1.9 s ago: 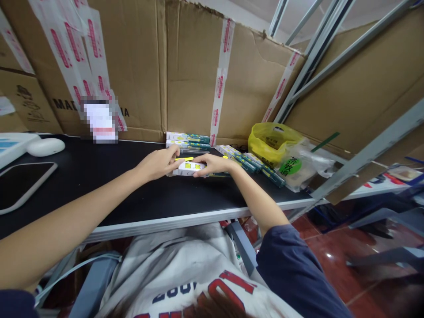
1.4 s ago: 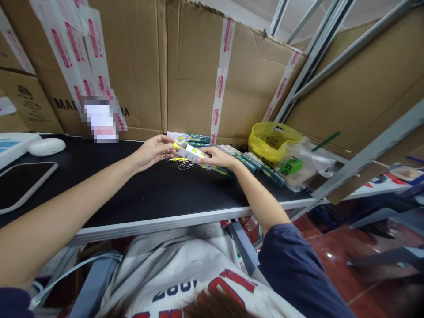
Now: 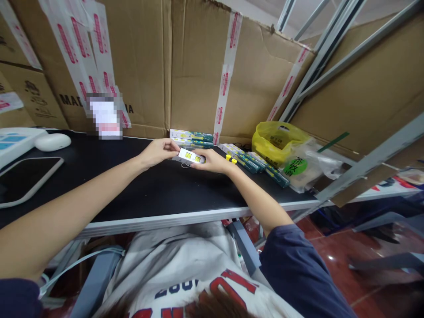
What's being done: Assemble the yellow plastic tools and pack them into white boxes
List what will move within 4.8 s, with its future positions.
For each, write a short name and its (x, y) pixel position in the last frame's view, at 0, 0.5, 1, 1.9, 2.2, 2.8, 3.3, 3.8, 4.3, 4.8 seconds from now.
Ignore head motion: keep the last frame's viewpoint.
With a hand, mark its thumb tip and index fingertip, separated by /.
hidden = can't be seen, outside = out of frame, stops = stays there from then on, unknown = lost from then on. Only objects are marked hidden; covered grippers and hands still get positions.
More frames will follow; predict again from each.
long white and green box: (202, 163) (202, 161) (202, 161) (202, 160) (202, 159) (201, 160) (200, 164) (200, 165) (192, 173) (198, 162)
left hand: (181, 155)/(178, 152) (174, 161)/(180, 148) (179, 156)/(178, 145) (180, 157)/(178, 151) (180, 149)/(178, 148) (183, 154)/(177, 152) (182, 157)/(175, 154) (182, 158)/(173, 154) (171, 173)/(182, 167) (183, 152)/(177, 153)
right hand: (192, 167)/(189, 158) (193, 165)/(191, 156) (192, 164)/(191, 156) (192, 164)/(190, 155) (193, 163)/(191, 154) (192, 166)/(189, 156) (192, 169)/(187, 159) (191, 170)/(187, 160) (183, 180)/(176, 169) (186, 165)/(185, 154)

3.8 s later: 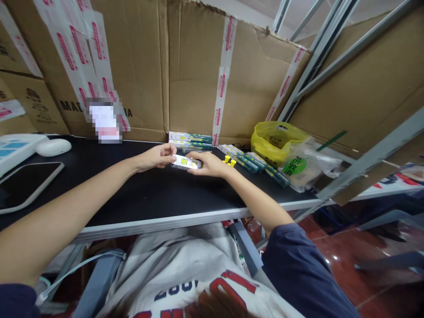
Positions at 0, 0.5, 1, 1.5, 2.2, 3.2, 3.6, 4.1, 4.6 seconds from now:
long white and green box: (197, 166) (190, 175) (196, 163) (194, 165) (187, 148) (189, 137) stops
yellow plastic rod: hidden hidden hidden hidden (183, 160) (183, 160) (183, 160) (185, 159) (190, 154)
left hand: (180, 160)/(171, 156) (169, 175)/(180, 169) (181, 154)/(175, 155) (174, 156)/(170, 157) (157, 143)/(161, 145) (165, 134)/(170, 138) (179, 143)/(176, 135) (193, 158)/(193, 160) (189, 153)/(191, 154)
right hand: (189, 172)/(185, 161) (181, 182)/(174, 171) (184, 167)/(183, 155) (216, 179)/(215, 168) (210, 155)/(214, 148) (211, 142)/(211, 138) (211, 143)/(211, 141) (212, 147)/(212, 144) (205, 167)/(204, 164)

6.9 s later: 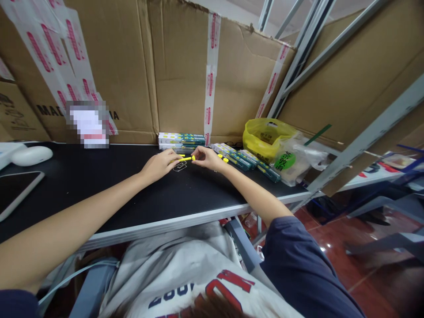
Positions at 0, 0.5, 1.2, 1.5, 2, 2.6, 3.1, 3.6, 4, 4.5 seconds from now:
yellow plastic rod: (182, 160) (180, 162) (176, 162) (177, 160) (176, 164) (170, 157) (167, 155) (167, 155) (174, 168) (169, 164)
round yellow plastic cap: (193, 158) (191, 159) (185, 161) (189, 157) (186, 161) (179, 154) (176, 152) (176, 153) (184, 167) (179, 163)
left hand: (179, 161)/(182, 160) (181, 162)/(184, 160) (183, 162)/(185, 157) (183, 162)/(183, 159) (185, 164)/(186, 159) (176, 157)/(176, 156) (173, 155)/(174, 156) (174, 155)/(174, 156) (181, 168)/(181, 169) (174, 165)/(175, 165)
right hand: (192, 163)/(194, 158) (188, 164)/(191, 161) (188, 161)/(189, 164) (190, 157)/(192, 161) (187, 161)/(190, 166) (188, 164)/(186, 165) (185, 163)/(181, 166) (187, 161)/(182, 163) (195, 164)/(191, 165) (196, 165)/(194, 166)

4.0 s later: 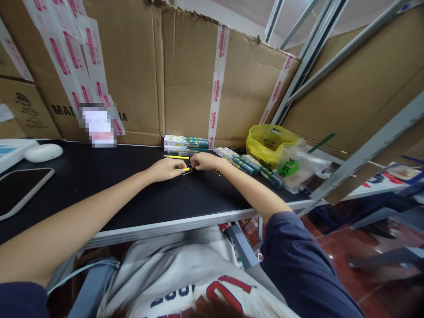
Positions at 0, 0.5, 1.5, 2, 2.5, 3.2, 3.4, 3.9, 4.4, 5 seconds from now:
round yellow plastic cap: (187, 170) (182, 165) (188, 167) (190, 169) (192, 169) (188, 160) (188, 163) (188, 167) stops
thin metal pin: (217, 173) (217, 173) (212, 175) (193, 169) (193, 167) (190, 165) (190, 164) (191, 166) (190, 170) (190, 171)
right hand: (198, 167)/(194, 168) (199, 168)/(197, 169) (214, 178)/(214, 175) (190, 169)/(191, 166) (188, 166)/(193, 164) (186, 165)/(193, 165) (187, 166)/(193, 165) (190, 167)/(195, 167) (189, 170)/(195, 169) (190, 173)/(196, 172)

